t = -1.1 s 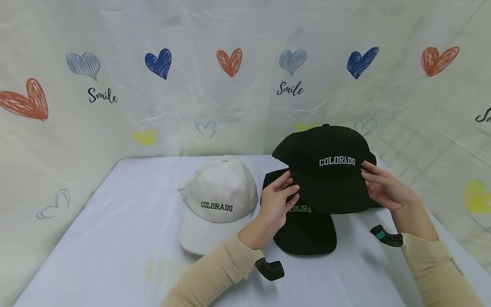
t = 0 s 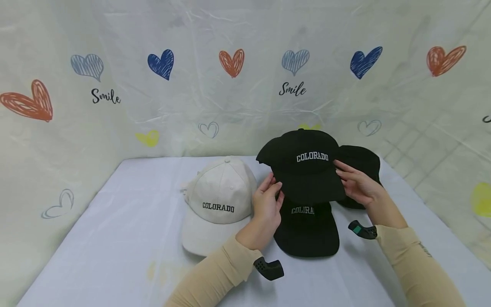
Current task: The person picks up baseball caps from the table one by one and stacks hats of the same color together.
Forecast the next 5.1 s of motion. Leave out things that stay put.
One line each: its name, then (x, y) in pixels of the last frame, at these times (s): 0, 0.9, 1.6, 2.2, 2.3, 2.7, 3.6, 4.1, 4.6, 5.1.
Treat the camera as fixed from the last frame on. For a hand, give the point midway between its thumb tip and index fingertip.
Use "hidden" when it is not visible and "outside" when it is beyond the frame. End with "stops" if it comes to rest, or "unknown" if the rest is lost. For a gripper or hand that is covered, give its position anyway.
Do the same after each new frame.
black COLORADO baseball cap: (303, 165) (295, 168) (298, 179) (299, 186) (298, 188) (297, 192) (298, 198) stops
left hand: (283, 177) (279, 181) (281, 194) (282, 203) (283, 204) (282, 209) (280, 218) (281, 222) (282, 222) (288, 217)
right hand: (345, 167) (336, 171) (338, 183) (339, 190) (339, 191) (334, 195) (337, 202) (337, 204) (337, 206) (344, 200)

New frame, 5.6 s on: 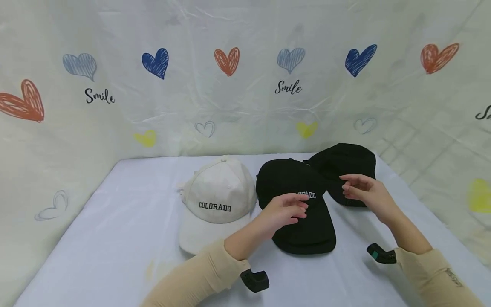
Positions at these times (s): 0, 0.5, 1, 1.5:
left hand: (314, 206) (354, 206) (369, 201) (362, 192)
right hand: (350, 184) (369, 174) (384, 171) (388, 176)

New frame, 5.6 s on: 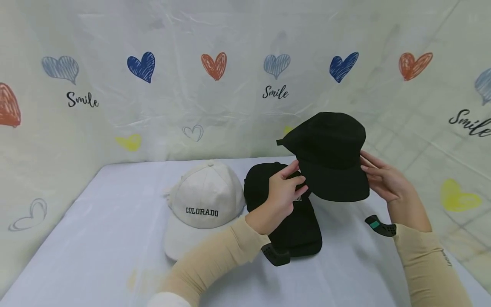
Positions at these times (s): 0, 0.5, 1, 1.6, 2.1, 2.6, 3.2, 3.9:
plain black cap: (329, 155) (315, 153) (295, 159) (284, 165) (280, 170) (280, 174) (281, 178) (282, 182)
left hand: (309, 167) (293, 163) (276, 170) (263, 177) (262, 186) (262, 187) (262, 192) (263, 199)

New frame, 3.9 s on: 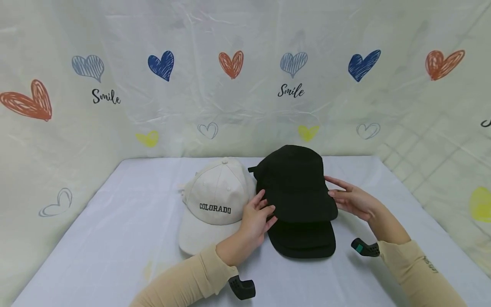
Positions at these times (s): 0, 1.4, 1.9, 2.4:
plain black cap: (295, 182) (295, 194) stops
left hand: (276, 198) (277, 210) (277, 212) (277, 214)
right hand: (336, 186) (334, 198) stops

